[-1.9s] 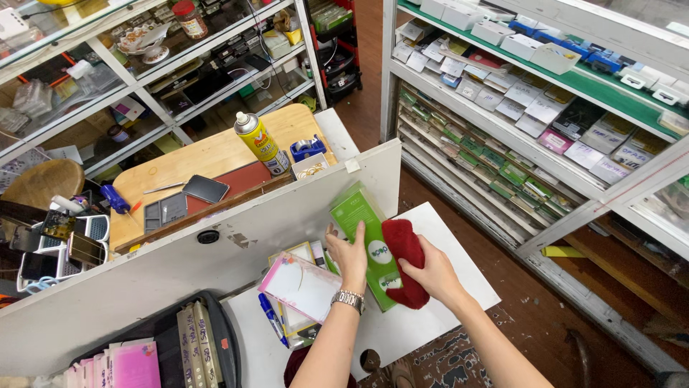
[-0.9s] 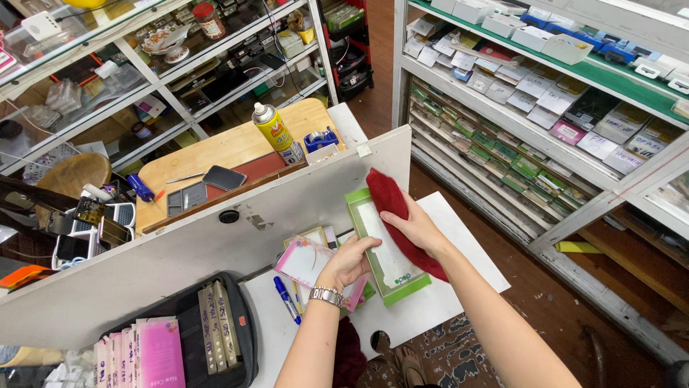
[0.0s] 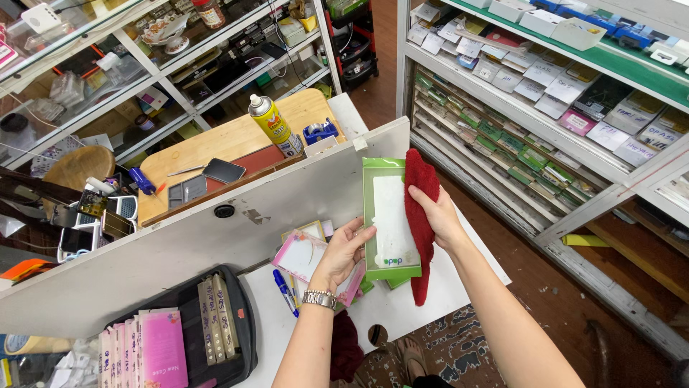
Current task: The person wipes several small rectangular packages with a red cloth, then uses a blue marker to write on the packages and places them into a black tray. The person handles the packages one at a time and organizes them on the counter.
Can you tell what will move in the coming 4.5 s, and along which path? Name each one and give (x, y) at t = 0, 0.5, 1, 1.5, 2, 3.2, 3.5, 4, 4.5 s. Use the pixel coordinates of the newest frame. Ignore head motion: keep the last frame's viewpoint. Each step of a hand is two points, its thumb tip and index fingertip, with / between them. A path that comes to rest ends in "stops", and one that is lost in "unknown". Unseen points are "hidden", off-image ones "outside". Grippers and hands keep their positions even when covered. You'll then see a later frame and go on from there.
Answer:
red cloth: (421, 218) (411, 224) (420, 214) (422, 215) (390, 193) (420, 240) (381, 253) (428, 226) (427, 244)
green package with clear window: (390, 220) (390, 208) (381, 191) (383, 190) (397, 180) (373, 227) (329, 256) (307, 268) (307, 268)
green package with clear window: (396, 281) (396, 281) (396, 281) (396, 281) (396, 281) (396, 281) (396, 281) (396, 281) (392, 225)
left hand: (373, 229)/(378, 218) (388, 234)/(389, 235) (368, 231)/(364, 201) (367, 230)/(364, 198) (371, 236)/(372, 213) (347, 226)/(347, 217) (301, 255)/(301, 250) (360, 237)/(347, 222) (392, 250)/(379, 250)
right hand: (412, 187)/(410, 177) (413, 189)/(407, 185) (442, 197)/(432, 185) (431, 212)/(436, 196) (392, 213)/(401, 188) (399, 227)/(393, 222) (360, 242)/(359, 232) (406, 213)/(419, 199) (416, 235)/(418, 232)

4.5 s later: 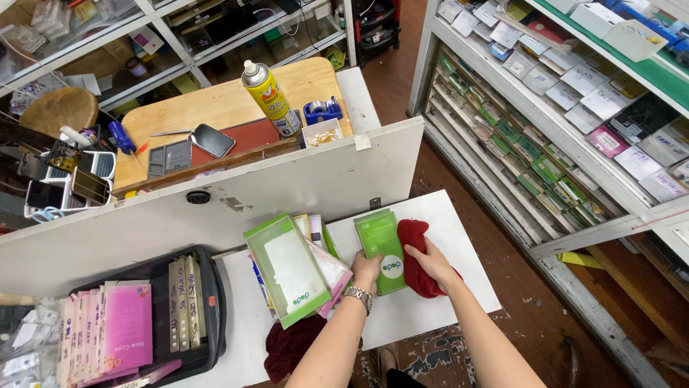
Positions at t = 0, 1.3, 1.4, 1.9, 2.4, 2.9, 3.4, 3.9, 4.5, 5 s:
red cloth: (418, 257) (407, 219) (403, 238) (418, 213) (410, 261) (385, 236) (382, 242) (390, 218) (369, 217) (387, 258)
green package with clear window: (382, 250) (381, 273) (377, 281) (364, 307) (323, 297) (333, 279) (364, 307) (342, 340) (287, 374) (335, 354)
left hand: (380, 256)/(367, 252) (392, 237)/(386, 230) (379, 223)/(381, 224) (377, 233)/(369, 216) (354, 216)/(342, 204) (350, 227)/(351, 220) (331, 228)/(353, 210) (378, 242)/(367, 223) (343, 228)/(341, 212) (352, 208)/(356, 191)
right hand: (408, 246)/(410, 242) (410, 208)/(394, 205) (410, 209)/(387, 210) (416, 198)/(408, 188) (408, 241)/(410, 225) (385, 255)/(394, 241) (359, 261)/(361, 228) (377, 213)/(384, 186) (374, 226)/(378, 204) (376, 225)/(372, 212)

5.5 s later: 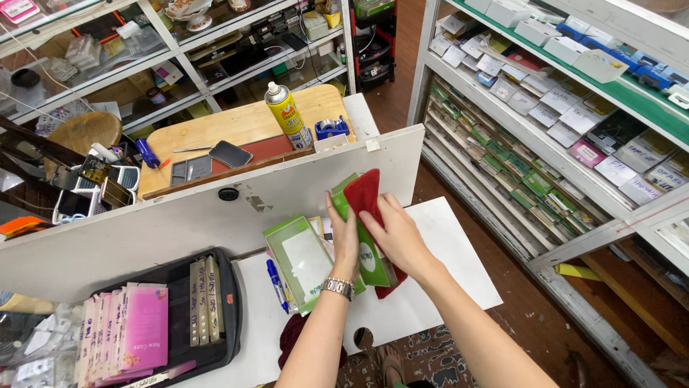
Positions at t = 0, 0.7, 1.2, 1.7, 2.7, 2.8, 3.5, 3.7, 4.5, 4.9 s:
red cloth: (370, 213) (396, 251) stops
green package with clear window: (361, 232) (326, 241) (266, 284) (183, 278) (185, 274) (188, 272) (222, 253) (220, 255) (217, 249) (212, 253)
blue marker: (277, 285) (277, 285) (277, 285) (277, 285) (219, 266) (218, 266) (280, 218) (286, 215) (247, 255) (239, 260)
left hand: (353, 203)/(326, 190) (303, 208)/(319, 219) (238, 274)/(246, 247) (182, 305)/(178, 293) (178, 301)/(174, 282) (181, 300)/(177, 281) (214, 280)/(211, 264) (212, 281)/(207, 265) (206, 274)/(205, 255) (202, 279)/(201, 259)
right hand: (364, 214)/(369, 205) (367, 231)/(364, 202) (280, 245)/(273, 236) (254, 259)/(254, 229) (191, 284)/(195, 274) (185, 284)/(192, 275) (246, 232)/(252, 226) (250, 230)/(256, 225) (212, 266)/(214, 259) (206, 274)/(208, 264)

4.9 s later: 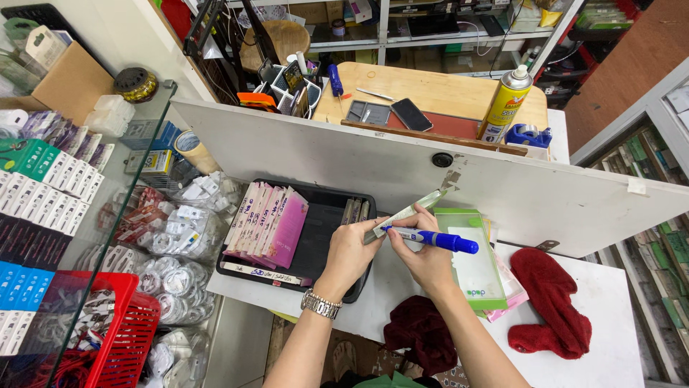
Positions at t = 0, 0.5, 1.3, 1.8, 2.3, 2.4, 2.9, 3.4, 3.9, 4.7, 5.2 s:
blue marker: (431, 238) (427, 238) (428, 237) (436, 231) (438, 232) (443, 230) (441, 229) (444, 227) (451, 223) (455, 223) (457, 223)
right hand: (391, 233)/(396, 225) (386, 231)/(391, 224) (386, 229)/(393, 224) (394, 225)/(399, 220) (395, 225)/(401, 221) (399, 222)/(405, 218) (399, 224)/(404, 221) (401, 220)/(408, 217) (408, 216)/(415, 213) stops

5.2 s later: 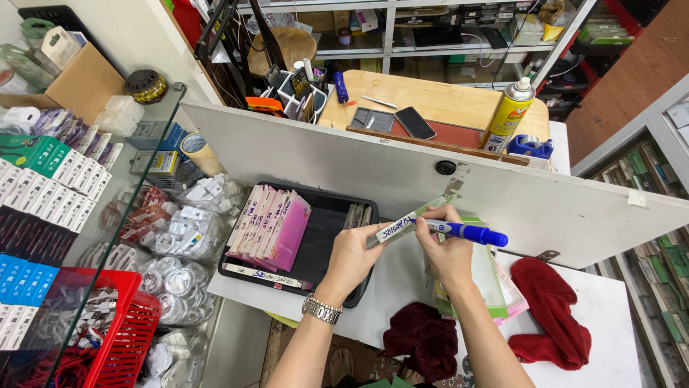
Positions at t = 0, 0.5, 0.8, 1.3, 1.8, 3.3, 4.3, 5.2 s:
green package with clear window: (407, 221) (406, 221) (407, 222) (406, 223) (407, 225) (401, 226) (332, 229) (343, 240)
blue marker: (461, 231) (461, 227) (465, 228) (466, 227) (467, 227) (431, 246) (434, 246) (471, 250)
left hand: (385, 242)/(393, 223) (385, 242)/(393, 223) (386, 242)/(393, 223) (384, 244)/(391, 224) (384, 245)/(392, 226) (382, 248)/(384, 230) (332, 244)/(325, 233) (398, 241)/(393, 232)
right hand: (417, 221)/(423, 220) (420, 218)/(427, 218) (421, 218)/(428, 217) (422, 217)/(427, 218) (423, 217)/(428, 218) (388, 239)/(394, 236) (404, 228)/(406, 220) (460, 233)/(466, 222)

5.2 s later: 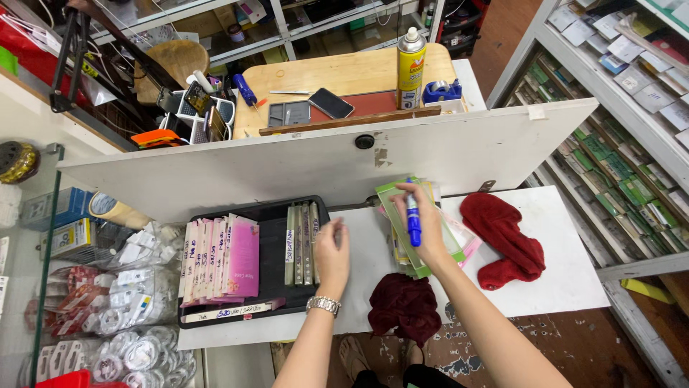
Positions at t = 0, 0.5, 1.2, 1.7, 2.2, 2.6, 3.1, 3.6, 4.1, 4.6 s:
green package with clear window: (418, 225) (410, 221) (385, 210) (391, 205) (382, 193) (378, 199) (418, 213) (426, 214) (417, 218) (416, 220)
blue marker: (412, 213) (467, 223) (432, 222) (426, 218) (439, 214) (416, 243) (469, 228) (502, 212) (482, 223) (468, 227)
left hand: (346, 228)/(339, 221) (392, 229)/(392, 228) (379, 232)/(369, 212) (387, 235)/(384, 222) (382, 222)/(371, 216) (385, 213)/(387, 215) (406, 219)/(407, 202) (402, 222)/(403, 209) (409, 230)/(407, 217) (409, 231)/(407, 218)
right hand: (397, 201)/(399, 188) (443, 218)/(450, 196) (408, 216)/(419, 191) (432, 212)/(414, 193) (417, 208)/(430, 188) (406, 242)/(412, 217) (451, 221)/(459, 203) (472, 202)/(477, 178) (441, 219)/(445, 215) (432, 222)/(438, 217)

